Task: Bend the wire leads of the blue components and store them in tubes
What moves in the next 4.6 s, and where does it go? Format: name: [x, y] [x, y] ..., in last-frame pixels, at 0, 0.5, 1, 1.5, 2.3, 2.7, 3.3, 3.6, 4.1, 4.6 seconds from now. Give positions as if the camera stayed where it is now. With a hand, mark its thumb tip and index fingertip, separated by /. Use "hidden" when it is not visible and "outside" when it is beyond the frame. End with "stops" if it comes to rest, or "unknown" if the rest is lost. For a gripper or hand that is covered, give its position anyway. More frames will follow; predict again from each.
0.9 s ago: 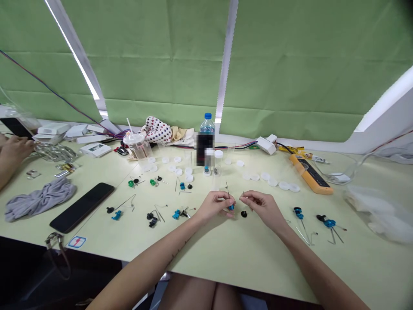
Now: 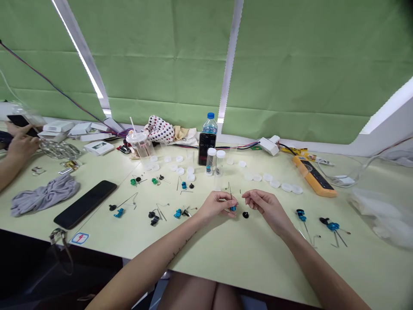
thin bent metal rod: [249, 201] [247, 201] [243, 205] [243, 206] [242, 205] [243, 206] [217, 263] [246, 244] hidden hidden
left hand: [238, 203]/[238, 207] [238, 204]/[239, 207] [237, 204]/[238, 207] [237, 204]/[239, 207] [238, 204]/[238, 208] [239, 204]/[240, 208] [241, 207]/[240, 209] [238, 207]/[238, 208] [238, 214]/[240, 212] [237, 216]/[238, 216]
right hand: [251, 194]/[244, 198] [247, 197]/[242, 201] [245, 201]/[245, 207] [245, 202]/[244, 207] [246, 201]/[245, 207] [243, 202]/[242, 208] [217, 275]/[217, 261] [244, 239]/[239, 241] [249, 246]/[243, 249] [250, 249]/[243, 252]

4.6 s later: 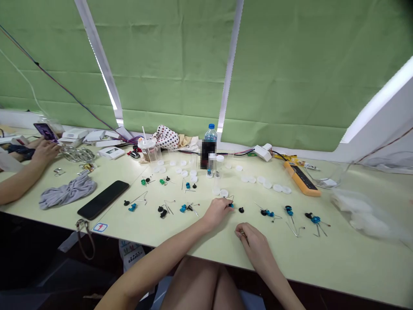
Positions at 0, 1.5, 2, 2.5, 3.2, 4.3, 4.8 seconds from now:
thin bent metal rod: hidden hidden hidden [253, 204] [235, 197] [236, 200] [235, 202]
right hand: [245, 235]/[239, 237] [245, 233]/[240, 236] [244, 233]/[240, 237] [242, 194]/[240, 197] [240, 199]/[233, 199] [242, 201]/[235, 200] [238, 202]/[238, 207]

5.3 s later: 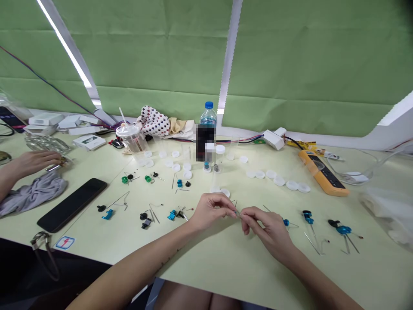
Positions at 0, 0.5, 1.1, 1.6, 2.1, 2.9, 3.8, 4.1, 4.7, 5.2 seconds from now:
thin bent metal rod: [239, 215] [240, 217] [239, 217] [240, 213] [240, 218] [240, 218] [248, 213] [246, 213] [243, 211] hidden
right hand: [246, 218]/[242, 225] [247, 218]/[240, 220] [245, 223]/[238, 222] [248, 218]/[240, 218] [252, 219]/[238, 220] [251, 216]/[240, 221] [254, 209]/[248, 209] [254, 210]/[246, 210] [253, 212]/[244, 212] [250, 214]/[241, 214]

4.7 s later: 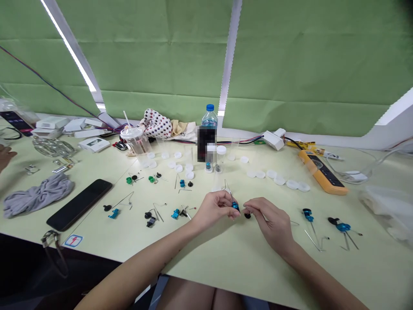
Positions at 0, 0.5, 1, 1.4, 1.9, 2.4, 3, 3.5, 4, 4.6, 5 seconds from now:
thin bent metal rod: [244, 208] hidden hidden hidden hidden hidden hidden hidden [243, 212] [246, 220] [244, 205]
right hand: [254, 208]/[245, 208] [251, 210]/[243, 210] [250, 212]/[243, 209] [252, 210]/[244, 207] [251, 211]/[244, 209] [250, 215]/[241, 211] [249, 216]/[241, 211] [249, 213]/[241, 210] [246, 212]/[241, 210] [245, 205]/[243, 201] [258, 206]/[252, 206]

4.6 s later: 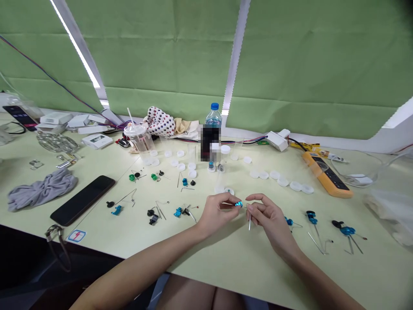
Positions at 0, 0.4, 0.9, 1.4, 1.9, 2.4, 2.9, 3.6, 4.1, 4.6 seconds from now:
thin bent metal rod: [250, 220] [248, 205] [249, 207] [247, 204] [245, 204] [245, 205] [244, 206] [242, 207] [244, 206] [244, 210]
right hand: [249, 205]/[247, 201] [263, 207]/[257, 207] [261, 209]/[254, 208] [261, 209]/[251, 208] [256, 208]/[248, 207] [257, 210]/[245, 197] [261, 210]/[244, 202] [247, 207]/[244, 215] [246, 209]/[249, 210] [251, 211]/[248, 213]

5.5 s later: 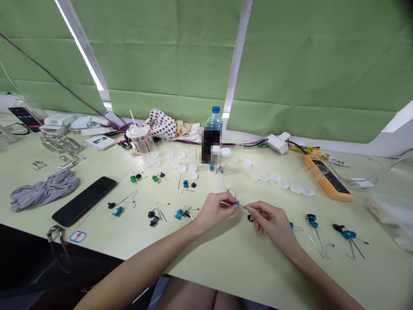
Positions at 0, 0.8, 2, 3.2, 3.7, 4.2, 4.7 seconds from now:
right hand: [251, 209]/[246, 213] [256, 212]/[241, 198] [262, 216]/[245, 198] [254, 206]/[250, 206] [249, 214]/[245, 207] [252, 210]/[246, 212] [253, 208]/[248, 208]

